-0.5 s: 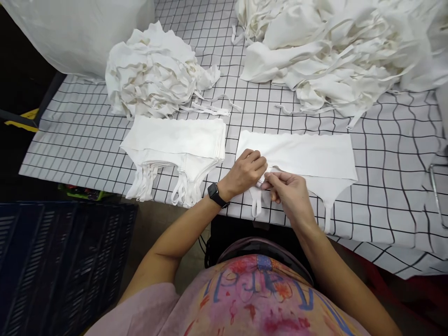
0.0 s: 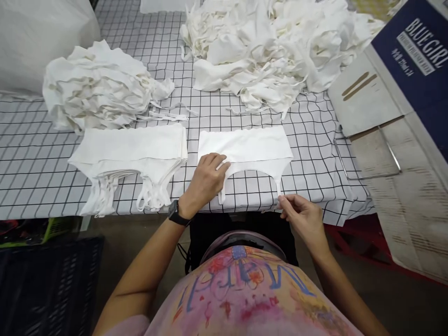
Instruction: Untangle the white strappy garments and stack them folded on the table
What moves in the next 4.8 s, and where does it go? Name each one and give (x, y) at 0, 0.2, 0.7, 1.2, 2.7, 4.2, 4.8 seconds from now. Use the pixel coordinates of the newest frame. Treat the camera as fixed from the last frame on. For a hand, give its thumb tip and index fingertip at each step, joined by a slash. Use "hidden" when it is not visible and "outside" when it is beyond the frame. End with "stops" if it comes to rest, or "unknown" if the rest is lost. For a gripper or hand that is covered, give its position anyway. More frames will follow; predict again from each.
white strappy camisole top: (245, 152) (247, 152) (248, 153) (251, 154) (254, 155) (248, 146) (248, 145)
left hand: (220, 169)/(230, 166) (246, 178)/(259, 173) (280, 201)/(286, 196) (281, 200)/(290, 194) (297, 211)/(298, 212) (260, 156)/(259, 157) (261, 154)/(258, 161)
right hand: (279, 197)/(278, 204) (282, 211)/(281, 211) (288, 224)/(280, 229) (331, 244)/(317, 226) (296, 210)/(294, 207) (267, 156)/(266, 160) (268, 153)/(268, 156)

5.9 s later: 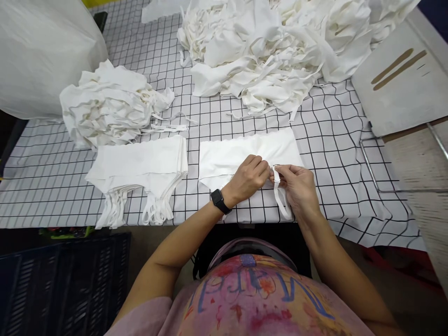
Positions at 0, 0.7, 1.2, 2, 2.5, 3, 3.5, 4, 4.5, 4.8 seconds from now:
white strappy camisole top: (251, 156) (250, 156) (252, 157) (254, 164) stops
left hand: (267, 169)/(264, 176) (265, 167)/(263, 174) (267, 167)/(264, 176) (209, 158)/(207, 149) (218, 165)/(215, 171) (230, 205)/(224, 205) (230, 233)/(234, 225) (225, 230)/(225, 219) (224, 232)/(225, 227) (222, 230)/(223, 224)
right hand: (273, 166)/(275, 171) (269, 169)/(273, 175) (271, 172)/(274, 176) (307, 157)/(307, 155) (292, 143)/(295, 138) (288, 145)/(288, 136) (290, 145)/(290, 135) (300, 207)/(303, 209) (300, 221)/(302, 223) (301, 221)/(301, 224)

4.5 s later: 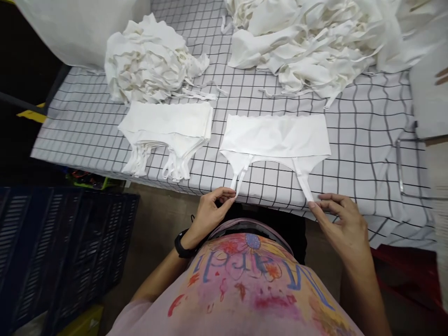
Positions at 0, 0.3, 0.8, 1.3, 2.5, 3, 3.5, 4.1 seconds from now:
left hand: (235, 198)/(236, 195) (234, 196)/(234, 192) (253, 192)/(261, 190) (278, 184)/(301, 174) (274, 185)/(298, 173) (235, 132)/(238, 121) (227, 121)/(231, 121) (226, 118)/(232, 110)
right hand: (311, 203)/(312, 207) (312, 203)/(310, 207) (310, 204)/(311, 206) (315, 201)/(314, 205) (312, 181)/(309, 171) (314, 139)/(313, 132) (319, 122)/(325, 121) (319, 120)/(324, 119)

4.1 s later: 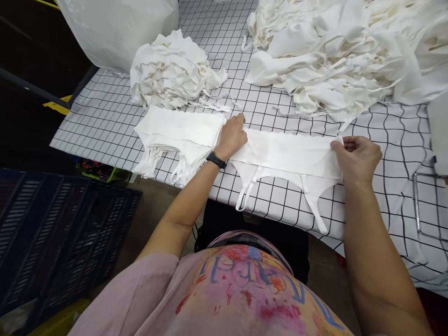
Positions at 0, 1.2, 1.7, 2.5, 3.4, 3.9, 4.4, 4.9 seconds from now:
white strappy camisole top: (288, 160) (290, 158) (289, 155) (286, 158) (287, 159) (298, 154) (330, 152) hidden
left hand: (239, 131)/(245, 124) (247, 146)/(261, 148) (239, 165)/(261, 164) (247, 136)/(247, 127) (241, 130)/(244, 126) (237, 121)/(242, 117) (225, 105)/(226, 96) (119, 144)/(110, 128)
right hand: (333, 143)/(338, 143) (336, 145)/(342, 140) (319, 181)/(301, 173) (336, 148)/(342, 146) (352, 145)/(346, 137) (383, 139)/(383, 132) outside outside

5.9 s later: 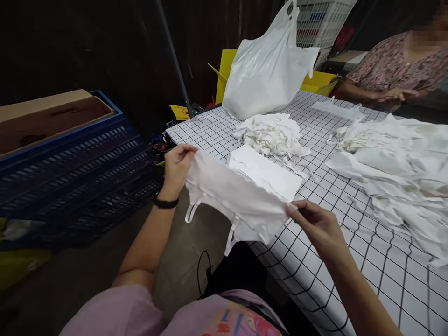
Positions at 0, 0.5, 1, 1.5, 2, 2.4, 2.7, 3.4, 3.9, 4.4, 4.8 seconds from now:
white strappy camisole top: (237, 198) (260, 178) (264, 176) (264, 178) (268, 181) (264, 172) stops
left hand: (194, 152)/(197, 150) (238, 146)/(240, 141) (244, 147)/(246, 143) (244, 148)/(245, 143) (263, 172)/(264, 173) (267, 186)/(267, 187) (281, 190)/(283, 179) (252, 180)/(248, 164) (281, 194)/(284, 180) (295, 202)/(290, 183) (290, 201)/(293, 185)
right hand: (286, 208)/(285, 209) (293, 182)/(295, 185) (297, 178)/(298, 183) (297, 177)/(302, 179) (266, 208)/(264, 209) (270, 226)/(268, 224) (299, 232)/(298, 229) (260, 198)/(265, 182) (279, 208)/(280, 193) (317, 215)/(308, 201) (311, 179)/(301, 173)

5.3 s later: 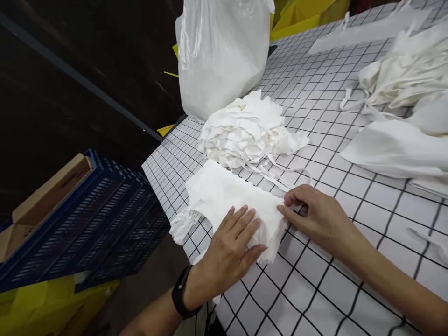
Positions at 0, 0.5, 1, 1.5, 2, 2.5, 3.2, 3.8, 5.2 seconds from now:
white strappy camisole top: (234, 203) (233, 204) (235, 207) (217, 216) stops
crumpled white strappy garment: hidden hidden hidden hidden hidden (232, 122) (172, 124) hidden hidden
left hand: (264, 247)/(264, 221) (259, 240)/(258, 213) (236, 205)/(234, 190) (274, 260)/(288, 250) (263, 192)/(265, 186) (222, 130)/(221, 115) (149, 53)/(169, 93) unknown
right hand: (280, 204)/(287, 211) (280, 204)/(286, 206) (278, 204)/(279, 201) outside/(440, 208) (320, 179)/(315, 173) (251, 141)/(247, 133) (201, 119)/(218, 78) unknown

